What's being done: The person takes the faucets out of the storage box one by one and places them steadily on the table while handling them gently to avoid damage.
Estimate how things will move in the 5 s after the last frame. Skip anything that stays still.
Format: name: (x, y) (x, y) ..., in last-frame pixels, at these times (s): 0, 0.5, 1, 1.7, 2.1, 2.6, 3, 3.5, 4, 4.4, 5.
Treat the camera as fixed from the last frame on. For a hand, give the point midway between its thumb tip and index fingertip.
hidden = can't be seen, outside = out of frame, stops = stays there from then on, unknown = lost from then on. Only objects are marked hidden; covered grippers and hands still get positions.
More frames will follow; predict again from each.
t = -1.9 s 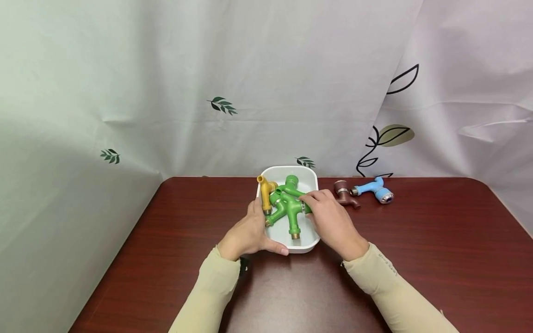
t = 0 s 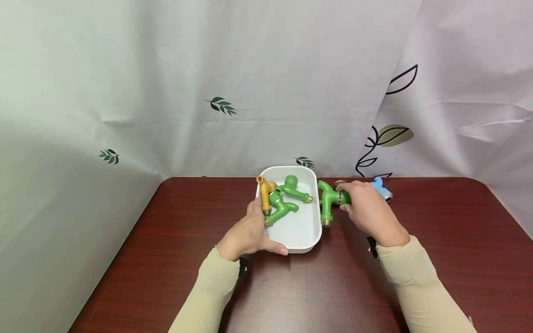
green faucet: (330, 199) (332, 205) (331, 214) (330, 218) stops
right hand: (338, 201) (341, 207) (339, 215) (339, 221) (341, 224) (340, 225) (340, 225) (339, 224) (336, 217) (337, 208) (318, 196)

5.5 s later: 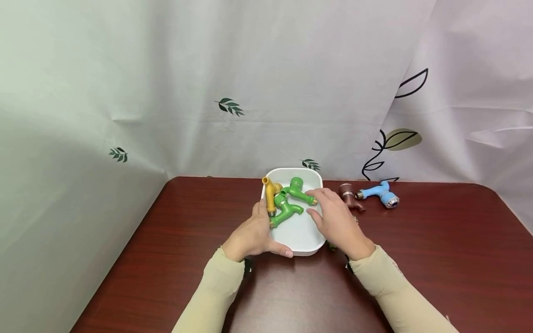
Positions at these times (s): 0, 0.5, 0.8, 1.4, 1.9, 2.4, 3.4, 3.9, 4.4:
right hand: (305, 203) (292, 206) (287, 209) (285, 215) (283, 221) (283, 221) (285, 224) (284, 222) (286, 218)

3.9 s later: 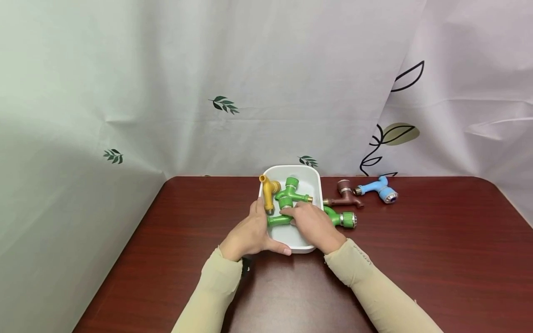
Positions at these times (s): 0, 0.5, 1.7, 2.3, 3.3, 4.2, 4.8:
green faucet: (286, 215) (285, 213) (289, 208) (293, 207) (305, 202) (328, 203) (342, 204)
right hand: (281, 220) (284, 216) (288, 211) (292, 209) (305, 205) (329, 206) (346, 206)

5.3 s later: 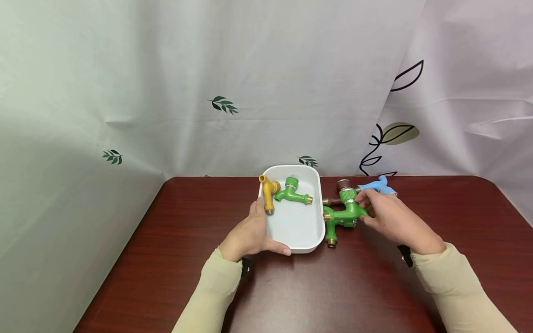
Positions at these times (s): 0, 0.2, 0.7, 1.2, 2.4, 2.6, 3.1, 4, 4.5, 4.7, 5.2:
green faucet: (351, 210) (357, 210) (366, 219) (368, 225) stops
right hand: (358, 211) (363, 212) (376, 219) (380, 225) (381, 226) (381, 227) (378, 224) (368, 203) (343, 198) (333, 198) (306, 198)

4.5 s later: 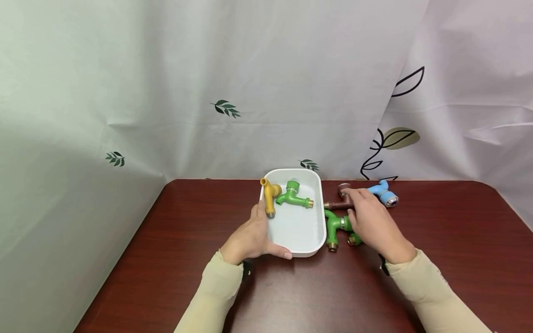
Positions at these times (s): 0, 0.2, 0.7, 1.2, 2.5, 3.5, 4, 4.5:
right hand: (344, 201) (334, 201) (307, 201) (291, 209) (292, 219) stops

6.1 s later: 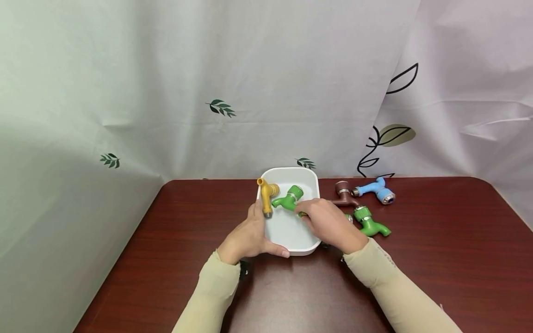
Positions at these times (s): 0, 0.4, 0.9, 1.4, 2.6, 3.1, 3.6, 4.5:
green faucet: (290, 201) (290, 198) (293, 197) (301, 196) (335, 193) (351, 189) (364, 192) (381, 197)
right hand: (296, 218) (297, 215) (301, 213) (309, 212) (343, 209) (360, 206) (372, 208) (389, 213)

